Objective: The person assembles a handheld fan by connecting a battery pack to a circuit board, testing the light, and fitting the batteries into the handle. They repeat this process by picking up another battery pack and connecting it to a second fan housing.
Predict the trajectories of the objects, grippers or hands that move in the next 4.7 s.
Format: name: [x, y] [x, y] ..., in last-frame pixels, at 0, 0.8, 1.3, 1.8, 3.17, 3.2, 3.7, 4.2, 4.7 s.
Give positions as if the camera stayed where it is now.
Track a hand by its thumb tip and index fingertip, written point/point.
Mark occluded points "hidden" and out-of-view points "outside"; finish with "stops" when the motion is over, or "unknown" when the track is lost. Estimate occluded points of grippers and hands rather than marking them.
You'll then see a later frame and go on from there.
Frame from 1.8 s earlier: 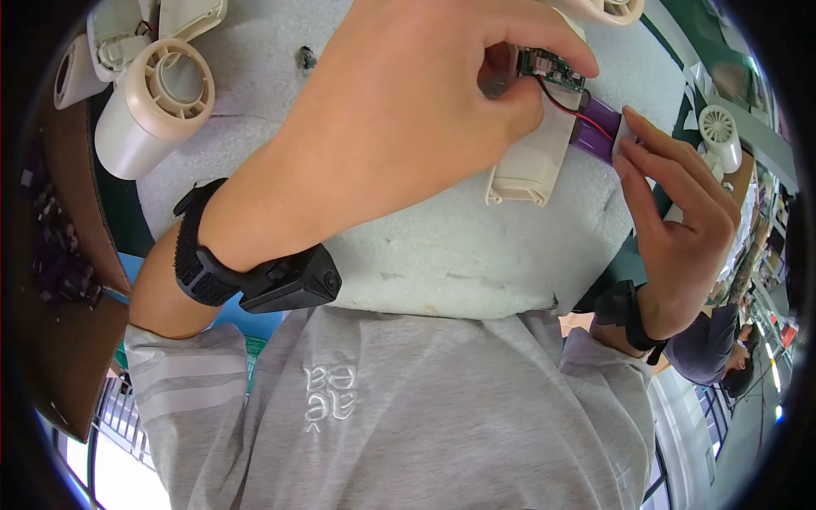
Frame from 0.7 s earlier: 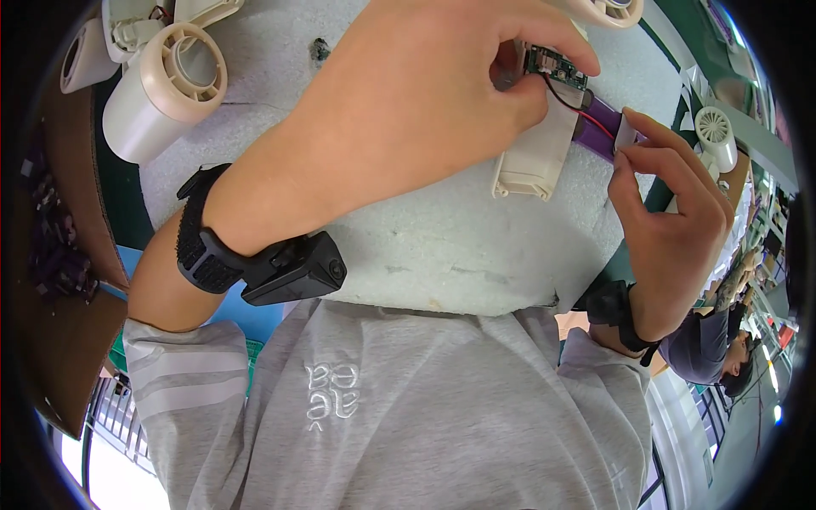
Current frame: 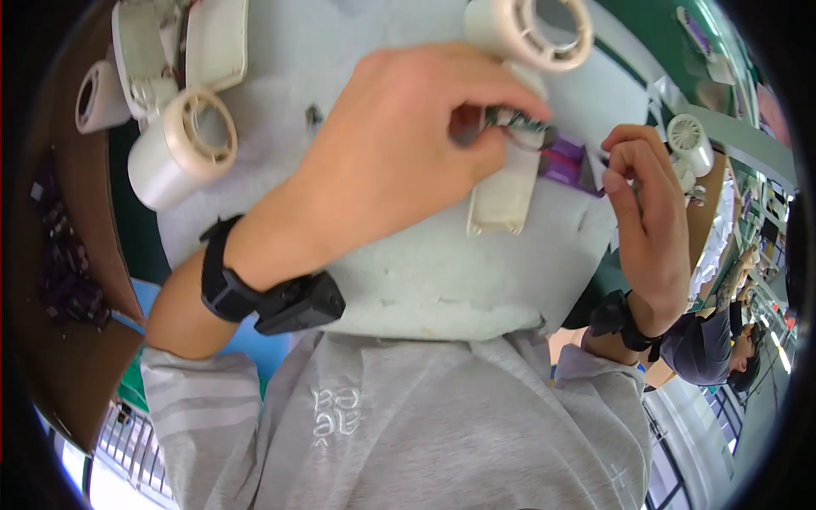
cream handheld fan housing: [516, 127] [567, 131] [557, 123] [555, 123] [534, 118] [535, 119] [529, 117] [525, 113] [518, 116]
purple battery pack: [571, 166] [610, 186] [657, 282] [643, 285] [539, 204] [538, 204] [531, 199] [520, 197] [507, 200]
small green circuit board: [515, 121] [503, 128] [506, 127] [520, 132] [534, 136] [535, 137] hidden hidden hidden
left hand: [476, 132]/[521, 112] [470, 142]/[515, 117] [476, 144]/[519, 110] [483, 148]/[528, 119] [480, 146]/[541, 122] [479, 147]/[541, 123] [478, 138]/[538, 119] [486, 135]/[542, 119] [496, 167]/[541, 126]
right hand: [610, 169]/[616, 166] [538, 176]/[553, 118] [573, 251]/[530, 149] [527, 313]/[513, 206] [512, 241]/[526, 191] [513, 242]/[527, 192] [518, 235]/[524, 186] [514, 231]/[549, 219] [512, 231]/[549, 208]

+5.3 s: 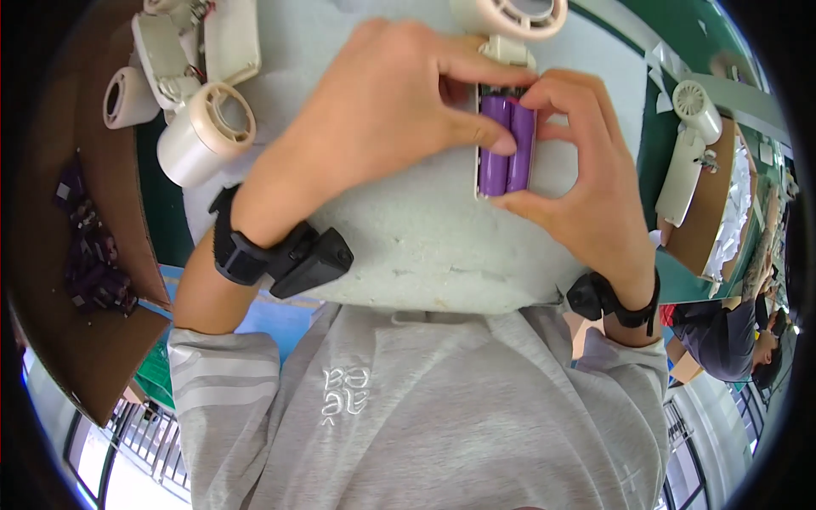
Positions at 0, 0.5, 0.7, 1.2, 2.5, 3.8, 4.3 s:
cream handheld fan housing: [507, 76] [500, 78] [525, 40] hidden hidden hidden hidden
purple battery pack: [506, 144] [498, 157] [518, 118] hidden hidden hidden hidden
cream handheld fan housing: [686, 150] [686, 150] [686, 150] [686, 158] [600, 80] [534, 95] [534, 95]
purple battery pack: hidden hidden hidden hidden hidden [77, 180] [87, 242]
small green circuit board: [505, 91] [494, 106] hidden hidden hidden hidden hidden
left hand: [488, 140]/[523, 78] [484, 150]/[514, 87] [494, 126]/[520, 48] [478, 90]/[498, 51] [528, 67]/[547, 33] [101, 174]/[92, 178] [60, 256]/[70, 238]
right hand: [510, 188]/[528, 103] [499, 209]/[501, 128] [504, 171]/[522, 94] [686, 140]/[717, 104] [619, 131]/[603, 69] [567, 133]/[561, 123] [550, 179]/[623, 85]

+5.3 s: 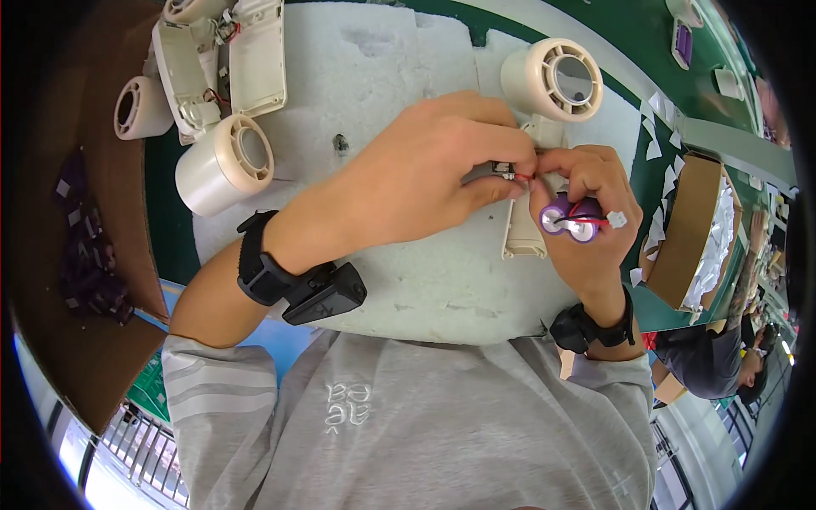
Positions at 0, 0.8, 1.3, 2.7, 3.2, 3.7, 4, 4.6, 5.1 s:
purple battery pack: [571, 217] [577, 204] [566, 209] [592, 215] [592, 211] [586, 217] [567, 220] [587, 197] [585, 197]
small green circuit board: [502, 170] [507, 166] [510, 168] [508, 148] [514, 145] [522, 143] [529, 157] [545, 153] [548, 162]
left hand: [506, 187]/[521, 164] [502, 185]/[522, 167] [481, 168]/[514, 173] [511, 187]/[526, 159] [516, 183]/[580, 164] [515, 172]/[536, 133] [500, 169]/[549, 140] [514, 170]/[538, 130] [502, 169]/[528, 148]
right hand: [529, 181]/[560, 183] [531, 185]/[551, 169] [535, 187]/[547, 179] [540, 183]/[543, 163] [538, 180]/[543, 166] [534, 187]/[538, 173] [529, 196]/[535, 181] [537, 168]/[561, 136] [535, 177]/[551, 134]

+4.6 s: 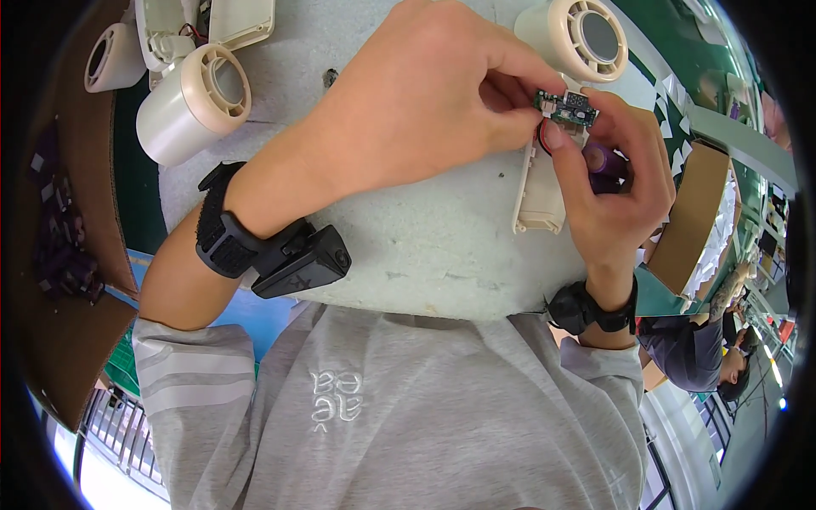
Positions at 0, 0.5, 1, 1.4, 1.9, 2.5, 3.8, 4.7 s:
cream handheld fan housing: [561, 117] [561, 117] [562, 117] [561, 116] [550, 117] [545, 121] [539, 125] [534, 102]
purple battery pack: [606, 163] [604, 163] [613, 156] [612, 153] [609, 149] [602, 159] [591, 172] [582, 142]
small green circuit board: [566, 108] [568, 119] [575, 107] [566, 104] [567, 105] [551, 119] [538, 132] [532, 89]
left hand: [533, 122]/[561, 82] [516, 123]/[545, 103] [547, 145]/[573, 109] [540, 138]/[571, 84] [530, 128]/[566, 78] [533, 135]/[570, 85] [533, 142]/[577, 125] [520, 108]/[555, 81]
right hand: [551, 129]/[582, 95] [548, 137]/[572, 90] [561, 121]/[584, 96] [570, 116]/[581, 105] [568, 120]/[579, 106] [562, 133]/[569, 110] [548, 172]/[568, 134] [600, 165]/[607, 153]

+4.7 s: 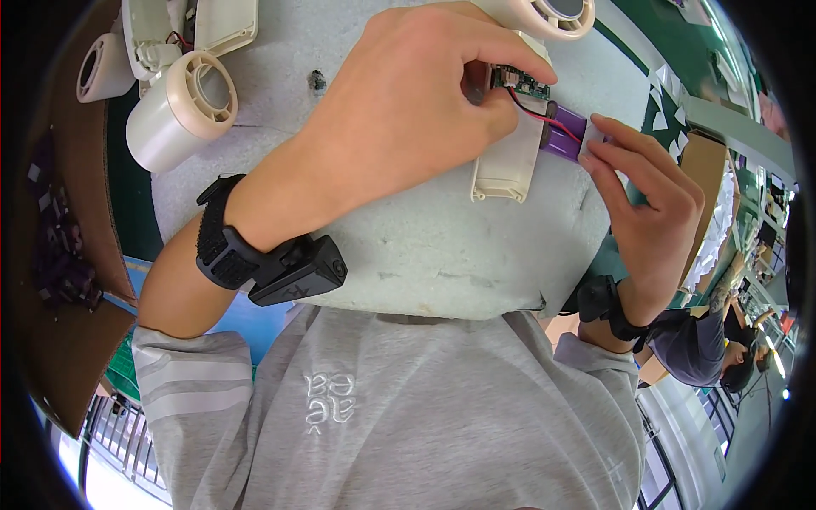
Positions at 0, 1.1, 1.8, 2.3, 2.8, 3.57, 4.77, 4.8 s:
cream handheld fan housing: [523, 96] [505, 78] [477, 69] [450, 54] [512, 83] [522, 83] stops
purple battery pack: [574, 135] [554, 130] [560, 131] [515, 200] [559, 222] [504, 211] [521, 170] [521, 170]
small green circuit board: [520, 83] [502, 82] [474, 77] [432, 73] [521, 92] [540, 106] hidden hidden
white paper backing: [592, 140] [569, 131] hidden hidden hidden hidden hidden hidden
left hand: [508, 102]/[543, 74] [468, 93]/[514, 73] [446, 87]/[480, 65] [423, 93]/[461, 57] [485, 115]/[523, 75] [486, 120]/[537, 93] [511, 116]/[544, 94] [511, 115]/[544, 95]
right hand: [594, 158]/[600, 145] [576, 158]/[585, 148] [556, 151]/[584, 95] [530, 196]/[491, 97] [573, 296]/[513, 154] [506, 246]/[521, 172] [520, 218]/[532, 159] [520, 217]/[532, 158]

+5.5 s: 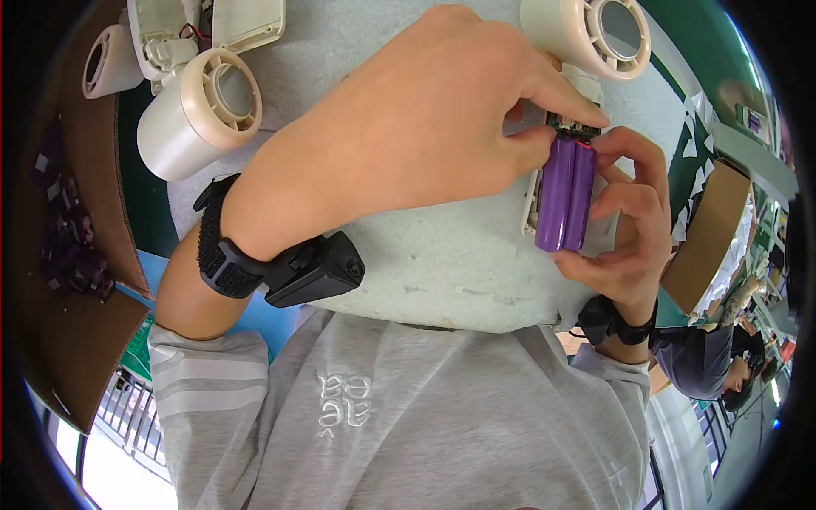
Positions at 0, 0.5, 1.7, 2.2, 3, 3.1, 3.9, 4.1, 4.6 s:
cream handheld fan housing: [574, 108] [576, 109] [577, 112] [578, 109] [575, 101] [572, 102] [569, 105] [567, 104] [688, 7]
purple battery pack: [565, 194] [570, 190] [565, 197] [563, 188] [562, 177] [559, 175] [554, 179] [549, 177] [678, 30]
left hand: [577, 151]/[628, 132] [575, 147]/[600, 113] [566, 157]/[577, 128] [593, 141]/[601, 111] [590, 170]/[623, 119] [581, 158]/[613, 118] [541, 172]/[581, 119] [535, 172]/[576, 118] [536, 113]/[572, 43]
right hand: [549, 230]/[594, 202] [553, 228]/[602, 211] [560, 246]/[576, 172] [547, 228]/[573, 183] [559, 220]/[588, 154] [551, 213]/[583, 147] [551, 207]/[576, 136] [542, 220]/[567, 153] [654, 82]/[703, 58]

